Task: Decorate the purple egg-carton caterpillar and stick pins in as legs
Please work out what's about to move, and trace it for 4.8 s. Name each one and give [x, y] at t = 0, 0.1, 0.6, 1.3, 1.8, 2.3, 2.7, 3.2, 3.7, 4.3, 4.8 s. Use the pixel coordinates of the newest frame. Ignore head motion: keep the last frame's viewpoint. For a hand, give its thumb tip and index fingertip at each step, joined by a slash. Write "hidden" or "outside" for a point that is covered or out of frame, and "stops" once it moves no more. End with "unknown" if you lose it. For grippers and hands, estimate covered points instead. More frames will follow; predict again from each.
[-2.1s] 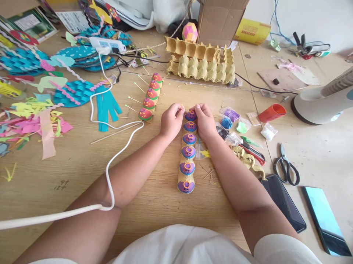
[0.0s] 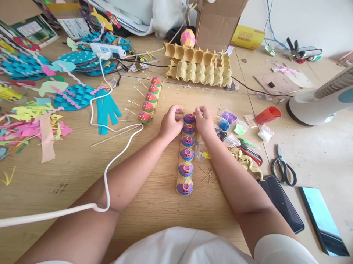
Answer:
wooden toothpick: hidden hidden hidden hidden hidden hidden [209, 161] [194, 158] [188, 158] [189, 160] [199, 148]
left hand: [181, 120]/[182, 110] [180, 121]/[182, 110] [177, 115]/[177, 103] [194, 166]/[195, 162] [189, 169]/[192, 168] [182, 163]/[183, 164] [183, 159]/[187, 158] [185, 159]/[188, 157] [184, 159]/[188, 158] [185, 160]/[188, 160] [180, 156]/[180, 157]
right hand: [194, 106]/[196, 113] [195, 105]/[199, 113] [205, 92]/[209, 103] [192, 164]/[190, 170] [195, 166]/[196, 176] [211, 173]/[209, 174] [209, 162]/[211, 165] [196, 161]/[202, 158] [190, 164]/[189, 161] [189, 163]/[189, 163] [202, 152]/[201, 156]

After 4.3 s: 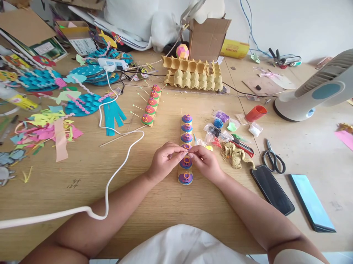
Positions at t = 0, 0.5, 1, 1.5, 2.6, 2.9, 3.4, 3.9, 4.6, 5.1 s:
wooden toothpick: [188, 152] [196, 142] [202, 162] hidden hidden hidden hidden hidden hidden hidden
small plastic bag of yellow clay: [205, 146] [205, 146] [205, 146] [202, 149] [189, 156] [189, 156] [190, 157] stops
right hand: [188, 154]/[189, 155] [199, 145]/[198, 149] [206, 163]/[205, 166] [200, 152]/[201, 140] [189, 162]/[185, 145] [189, 163]/[184, 146] [188, 167]/[184, 148] [188, 168]/[185, 149] [189, 165]/[185, 145] [189, 163]/[187, 146]

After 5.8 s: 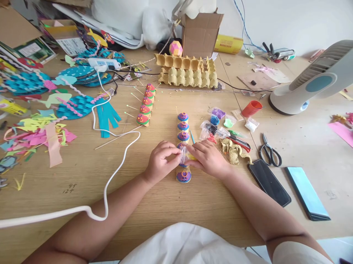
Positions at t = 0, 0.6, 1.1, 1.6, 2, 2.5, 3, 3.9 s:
wooden toothpick: hidden hidden hidden hidden [200, 157] [186, 149] [188, 152] [187, 153]
small plastic bag of yellow clay: [187, 155] [191, 151] [205, 140] stops
left hand: [180, 153]/[182, 155] [180, 150]/[182, 150] [177, 145]/[181, 145] [180, 147]/[180, 146] [178, 146]/[181, 146] [178, 148]/[179, 150] [177, 147]/[180, 154] [183, 153]/[184, 153]
right hand: [186, 161]/[182, 145] [189, 156]/[188, 140] [203, 141]/[206, 134] [205, 161]/[203, 164] [204, 155]/[203, 159] [189, 151]/[186, 150] [190, 150]/[188, 154] [188, 152]/[186, 155]

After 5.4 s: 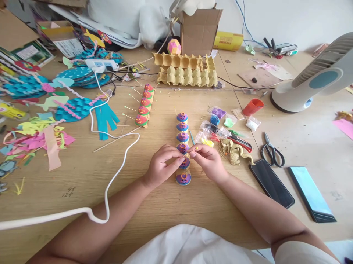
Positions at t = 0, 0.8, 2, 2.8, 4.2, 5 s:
wooden toothpick: [189, 151] [193, 149] [194, 146] [194, 145] [199, 113] [192, 119]
tiny yellow clay ball: [185, 154] [195, 149] [194, 145] [194, 145] hidden hidden
left hand: [183, 158]/[184, 160] [180, 155]/[181, 158] [180, 155]/[181, 159] [181, 155]/[182, 161] [171, 133]/[168, 123] [177, 122]/[176, 112]
right hand: [189, 153]/[188, 154] [193, 152]/[190, 150] [200, 145]/[191, 148] [196, 146]/[192, 146] [199, 108]/[201, 112] [193, 111]/[194, 113]

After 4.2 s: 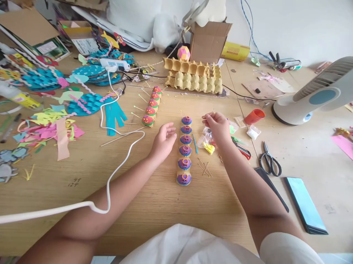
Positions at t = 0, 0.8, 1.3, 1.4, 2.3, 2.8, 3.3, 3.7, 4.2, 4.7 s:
wooden toothpick: [203, 118] [196, 123] [195, 121] [195, 122] [195, 119] stops
left hand: [175, 135]/[173, 125] [181, 125]/[181, 115] [182, 125]/[184, 117] [183, 125]/[185, 118] stops
right hand: [204, 114]/[205, 118] [197, 116]/[198, 117] [196, 116]/[198, 117] [196, 116]/[198, 117] [195, 117]/[195, 120] [194, 118]/[195, 120] stops

